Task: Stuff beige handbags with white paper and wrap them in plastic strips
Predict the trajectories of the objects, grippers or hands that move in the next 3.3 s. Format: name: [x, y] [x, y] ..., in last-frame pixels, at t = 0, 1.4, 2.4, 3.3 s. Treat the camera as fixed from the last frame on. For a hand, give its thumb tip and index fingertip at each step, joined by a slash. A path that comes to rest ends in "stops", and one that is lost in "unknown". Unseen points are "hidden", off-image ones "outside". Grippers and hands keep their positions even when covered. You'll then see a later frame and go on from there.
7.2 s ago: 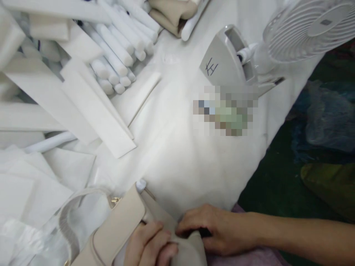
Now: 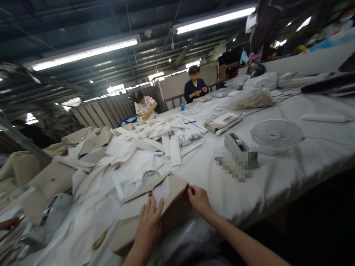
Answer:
left hand: [154, 216]/[162, 197] [158, 212]/[160, 202] [126, 230]/[133, 222] [153, 244]/[155, 219]
right hand: [189, 187]/[189, 195] [166, 204]/[159, 196] [180, 193]/[169, 183] [188, 200]/[177, 199]

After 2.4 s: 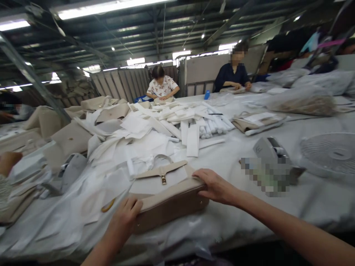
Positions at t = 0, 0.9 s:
left hand: [136, 208]/[143, 202] [158, 227]/[164, 205]
right hand: [200, 190]/[189, 176] [203, 197]/[192, 193]

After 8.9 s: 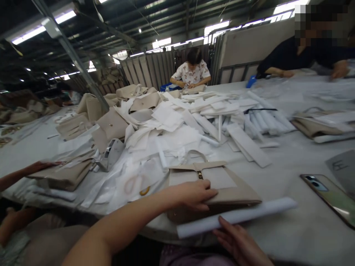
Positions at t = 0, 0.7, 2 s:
beige handbag with gold clasp: [208, 188] [202, 195] [202, 193]
white foam roll: [237, 217] [237, 216] [231, 213]
left hand: [207, 208]/[217, 194] [187, 210]/[213, 200] [201, 211]/[212, 201]
right hand: [220, 217]/[218, 219] [237, 213]/[236, 215] [255, 211]/[258, 191]

